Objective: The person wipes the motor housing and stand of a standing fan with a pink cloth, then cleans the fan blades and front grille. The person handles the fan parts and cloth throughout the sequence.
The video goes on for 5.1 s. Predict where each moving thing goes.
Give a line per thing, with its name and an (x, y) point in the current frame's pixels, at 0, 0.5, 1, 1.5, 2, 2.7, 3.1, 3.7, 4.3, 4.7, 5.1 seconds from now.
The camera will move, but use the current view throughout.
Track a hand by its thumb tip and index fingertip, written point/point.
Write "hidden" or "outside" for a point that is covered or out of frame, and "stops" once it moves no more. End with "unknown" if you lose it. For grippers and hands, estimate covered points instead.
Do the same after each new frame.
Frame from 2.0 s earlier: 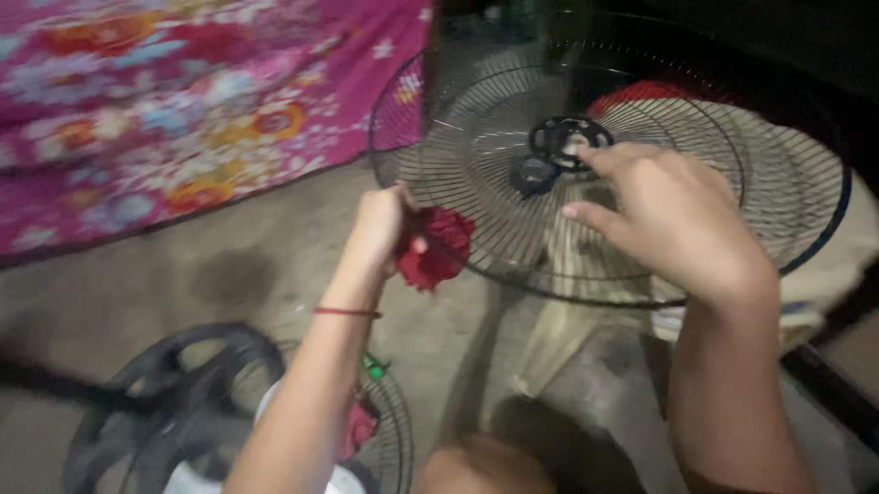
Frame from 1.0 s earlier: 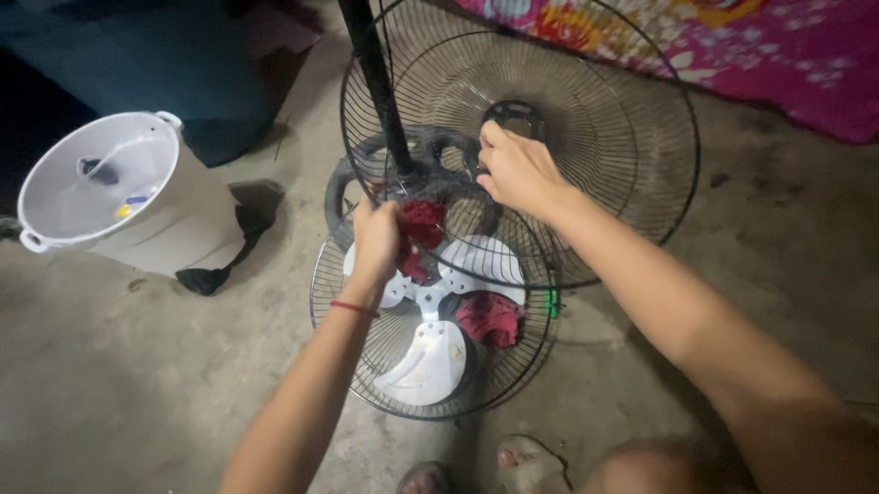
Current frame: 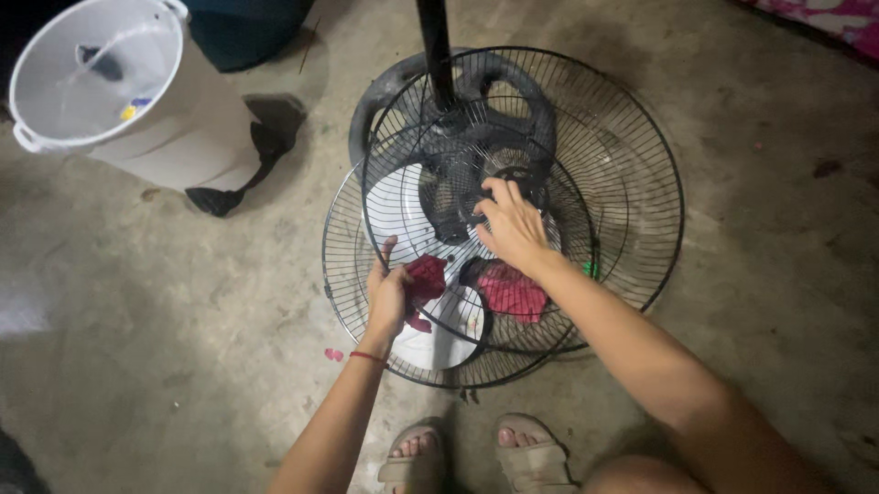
black wire fan grille: (505, 203) (473, 216) (391, 241) (212, 391) (121, 451) (262, 296) (442, 212) (547, 178) (591, 223) (526, 166) (559, 169)
red cleaning cloth: (424, 284) (392, 294) (278, 338) outside outside (200, 448) (372, 333) (459, 318) (649, 219) outside (427, 100)
black plastic locking ring: (512, 192) (485, 204) (400, 188) (243, 217) (290, 302) (297, 317) stops
left hand: (404, 275)/(393, 237) (369, 284)/(368, 245) (245, 338)/(251, 291) outside outside (160, 472)/(150, 428) (339, 337)/(333, 301) (415, 313)/(412, 268) (389, 307)/(396, 257) (327, 193)/(322, 150) (311, 209)/(342, 178)
right hand: (478, 230)/(483, 214) (447, 237)/(448, 221) (417, 200)/(411, 179) (291, 231)/(285, 214) (308, 303)/(309, 291) (393, 154)/(398, 144) (671, 198)/(654, 201) (565, 296)/(555, 302) (768, 266)/(739, 261) outside (357, 193)/(362, 147)

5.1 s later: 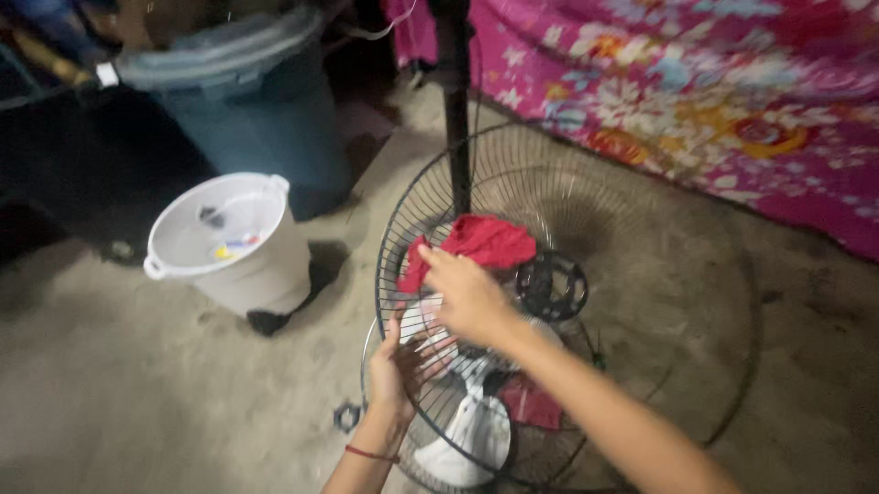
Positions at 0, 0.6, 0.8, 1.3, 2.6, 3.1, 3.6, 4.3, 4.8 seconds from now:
black wire fan grille: (555, 288) (561, 294) (550, 301) (544, 314) (542, 284) (537, 302) (542, 276) (551, 313) (577, 337)
red cleaning cloth: (470, 247) (459, 275) (494, 242) (535, 222) (433, 318) (563, 204) (414, 287) (435, 224) (446, 238)
left hand: (388, 316)/(403, 299) (391, 328)/(410, 311) (396, 335)/(410, 320) (397, 340)/(409, 329) (390, 334)/(402, 315) (389, 339)/(405, 321) (383, 319)/(406, 304) (423, 327)/(430, 298) (426, 350)/(428, 294)
right hand: (422, 305)/(428, 275) (472, 255)/(485, 239) (491, 201)/(493, 204) (523, 164)/(527, 156) (448, 330)/(429, 292) (533, 175)/(554, 171) (398, 326)/(393, 290) (389, 281)/(401, 262) (424, 225)/(439, 229)

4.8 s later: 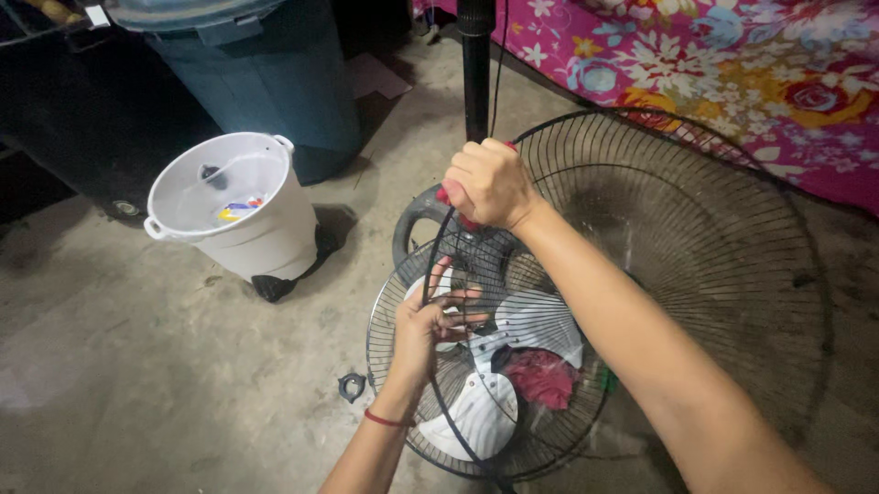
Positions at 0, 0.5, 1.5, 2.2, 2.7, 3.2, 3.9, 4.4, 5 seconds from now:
black wire fan grille: (611, 313) (606, 313) (549, 300) (578, 295) (534, 290) (547, 291) (522, 283) (509, 279) (524, 276)
red cleaning cloth: (470, 199) (548, 121) (483, 154) (526, 135) (627, 107) (503, 168) (587, 150) (533, 153) (501, 170)
left hand: (444, 319)/(447, 260) (447, 319)/(450, 260) (472, 184)/(448, 201) (484, 179)/(456, 208) (446, 178)/(425, 208) (455, 183)/(440, 205) (418, 190)/(400, 200) (476, 160)/(460, 152) (471, 165)/(452, 171)
right hand: (446, 183)/(462, 189) (572, 97)/(534, 117) (488, 86)/(502, 120) (546, 70)/(558, 105) (681, 24)/(648, 61) (468, 155)/(495, 138) (598, 130)/(596, 112) (530, 137)/(535, 121) (488, 103)/(507, 129)

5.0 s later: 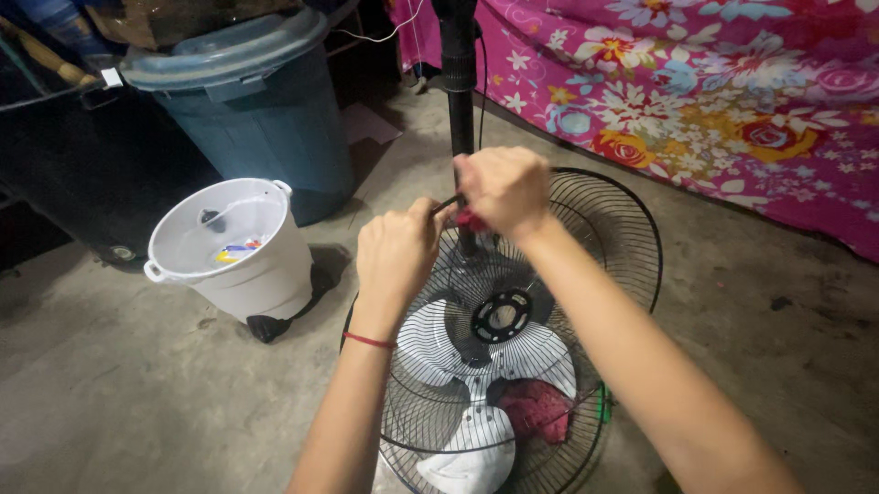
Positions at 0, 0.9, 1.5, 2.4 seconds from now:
black wire fan grille: (501, 314) (520, 318) (527, 331) (494, 326)
red cleaning cloth: (474, 217) (490, 218) (523, 180) (455, 220)
right hand: (459, 159)/(477, 180) (428, 176)/(453, 196) (560, 109)/(540, 145) (470, 210)/(481, 202)

